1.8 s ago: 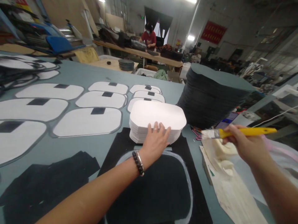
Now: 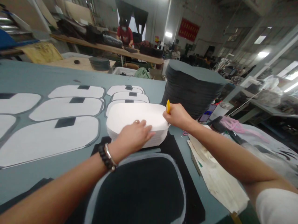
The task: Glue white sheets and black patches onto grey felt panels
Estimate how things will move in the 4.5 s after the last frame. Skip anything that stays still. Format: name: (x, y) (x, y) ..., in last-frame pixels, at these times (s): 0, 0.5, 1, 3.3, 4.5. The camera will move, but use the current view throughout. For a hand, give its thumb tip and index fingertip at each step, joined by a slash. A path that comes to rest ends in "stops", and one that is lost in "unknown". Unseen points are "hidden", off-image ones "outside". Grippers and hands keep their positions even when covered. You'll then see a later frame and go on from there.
yellow-handled glue brush: (168, 109) (150, 121) (184, 103) (200, 156) (183, 163)
white rounded sheet: (137, 117) (137, 117) (137, 117) (141, 179) (145, 195)
left hand: (152, 130)/(150, 127) (145, 106)/(143, 118) (144, 130)/(143, 122) unknown
right hand: (165, 114)/(166, 117) (144, 128)/(145, 127) (178, 106)/(178, 106) (191, 162)/(195, 154) (177, 173)/(178, 170)

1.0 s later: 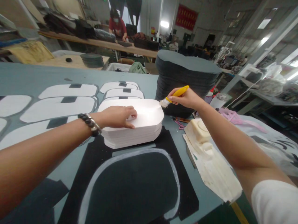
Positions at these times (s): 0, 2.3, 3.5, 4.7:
yellow-handled glue brush: (174, 96) (190, 150) (177, 157) (179, 157)
white rounded sheet: (131, 113) (130, 175) (138, 190) (139, 188)
right hand: (168, 100)/(168, 99) (181, 156)/(186, 149) (172, 167)/(172, 164) (173, 167)/(172, 163)

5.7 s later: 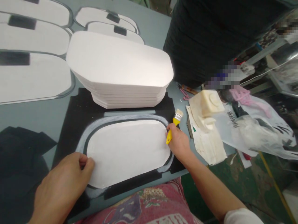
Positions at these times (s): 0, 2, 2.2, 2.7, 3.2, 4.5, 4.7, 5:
yellow-handled glue brush: (174, 126) (173, 124) (174, 124) (153, 128) (155, 128) (159, 139) (153, 142) (144, 148)
white rounded sheet: (128, 152) (130, 151) (128, 150) (126, 152) (133, 149) (128, 157) stops
right hand: (169, 134)/(168, 130) (171, 133)/(167, 129) (169, 133)/(169, 129) (142, 138)/(146, 129) (143, 139)/(147, 133) (149, 143)/(148, 128) (145, 148)/(142, 139) (135, 157)/(132, 151)

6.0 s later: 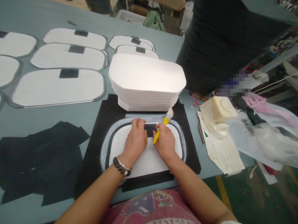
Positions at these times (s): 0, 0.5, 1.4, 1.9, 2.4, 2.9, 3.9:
yellow-handled glue brush: (163, 126) (165, 125) (166, 133) (168, 134) (128, 142) (97, 150) (132, 113)
left hand: (144, 131)/(147, 122) (143, 131)/(142, 124) (148, 138)/(154, 131) (147, 139)/(151, 134) (157, 175)/(159, 163) (158, 175)/(160, 163) (150, 156)/(156, 148)
right hand: (156, 132)/(156, 128) (157, 132)/(159, 128) (159, 141)/(158, 138) (160, 140)/(159, 139) (112, 149)/(121, 147) (95, 164)/(92, 170) (127, 114)/(131, 119)

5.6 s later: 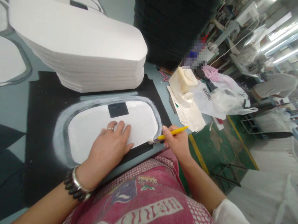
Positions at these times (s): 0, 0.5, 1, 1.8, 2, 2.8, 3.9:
yellow-handled glue brush: (168, 135) (105, 91) (40, 160) (112, 143) (109, 147) (144, 129) outside
small black patch: (118, 110) (118, 110) (118, 110) (121, 110) (121, 109) (120, 111) outside
left hand: (130, 141)/(129, 129) (129, 141)/(131, 130) (134, 145)/(135, 133) (109, 192)/(113, 194) (103, 195)/(108, 196) (80, 151)/(74, 147) unknown
right hand: (162, 127)/(167, 138) (94, 91)/(103, 98) (39, 172)/(52, 168) (122, 155)/(118, 155) (119, 159)/(118, 158) (143, 140)/(135, 138) outside

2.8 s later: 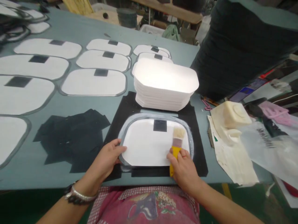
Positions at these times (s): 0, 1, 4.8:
yellow-handled glue brush: (176, 150) (106, 106) (205, 138)
dark grey felt panel: (155, 143) (37, 121) (59, 27)
white rounded sheet: (155, 143) (36, 121) (59, 24)
small black patch: (160, 126) (75, 101) hidden
dark grey felt panel: (265, 16) (265, 16) (157, 150)
right hand: (173, 161)/(167, 155) (108, 120)/(99, 118) (194, 138)/(199, 136)

